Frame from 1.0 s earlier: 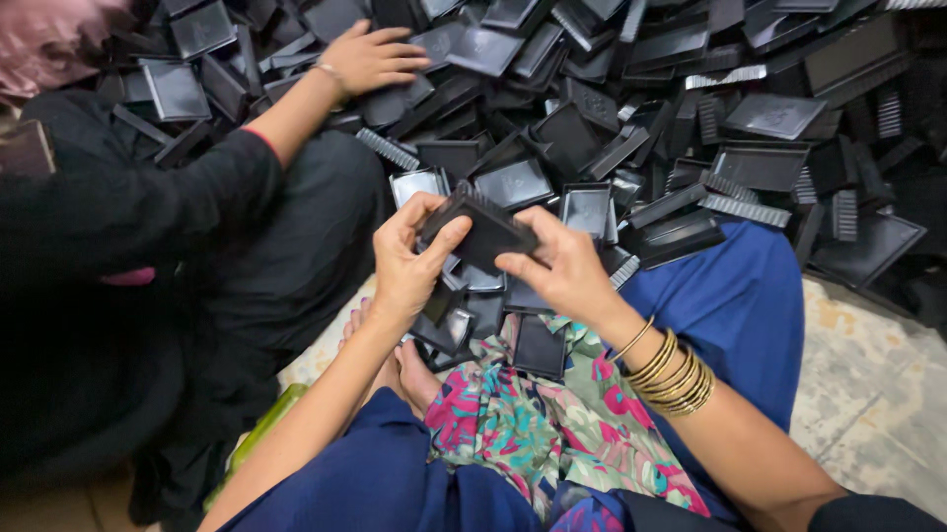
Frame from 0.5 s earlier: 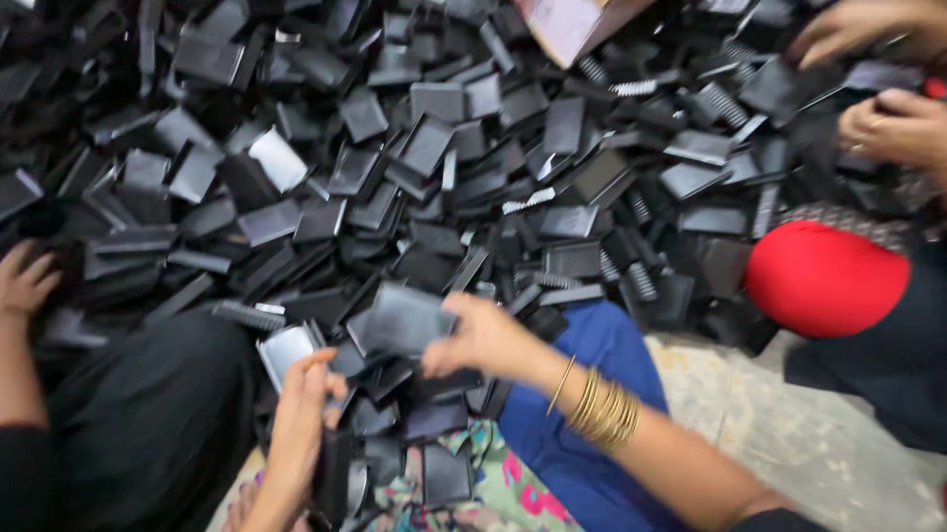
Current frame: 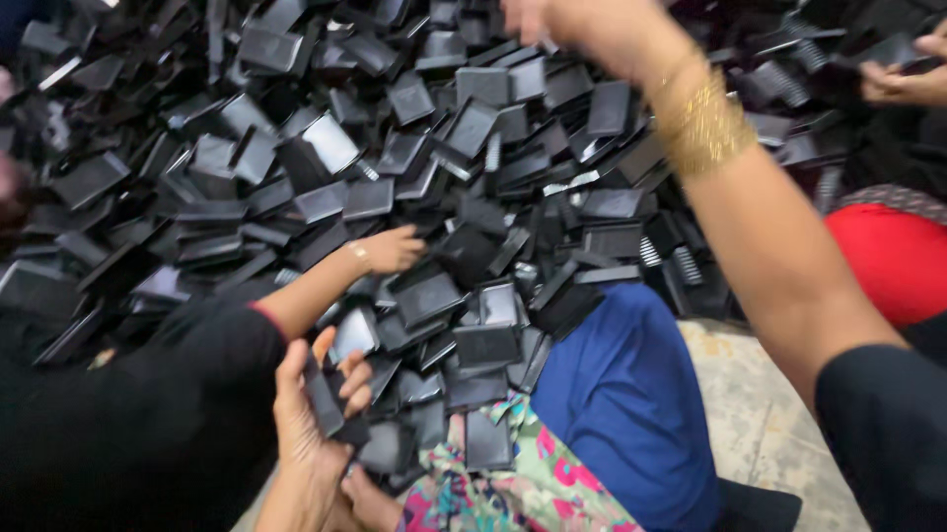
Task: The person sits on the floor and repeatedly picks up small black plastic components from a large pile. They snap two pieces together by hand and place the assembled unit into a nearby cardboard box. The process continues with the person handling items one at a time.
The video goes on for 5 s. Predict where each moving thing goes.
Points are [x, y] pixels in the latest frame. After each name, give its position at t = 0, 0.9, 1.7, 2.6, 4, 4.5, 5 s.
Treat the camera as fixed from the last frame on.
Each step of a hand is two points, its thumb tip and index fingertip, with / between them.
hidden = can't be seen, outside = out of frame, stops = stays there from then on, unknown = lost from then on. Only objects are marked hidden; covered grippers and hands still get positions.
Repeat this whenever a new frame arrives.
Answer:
small black plastic tray: [324, 395] [329, 385] [370, 350] [529, 256] [426, 327] [421, 334] [408, 374]
black plastic case half: hidden hidden [430, 307] [540, 244] [433, 318] [427, 327] [414, 364]
left hand: [292, 346]/[334, 333] [283, 352]/[319, 347] [324, 332]/[355, 300] [467, 344]/[468, 321] [395, 311]/[411, 283] [391, 311]/[406, 279] [355, 314]/[378, 342]
right hand: [522, 27]/[513, 15] [428, 391]/[434, 374] [461, 297]/[423, 299] [546, 256]/[539, 243] [438, 347]/[446, 292] [433, 357]/[435, 301] [421, 396]/[415, 350]

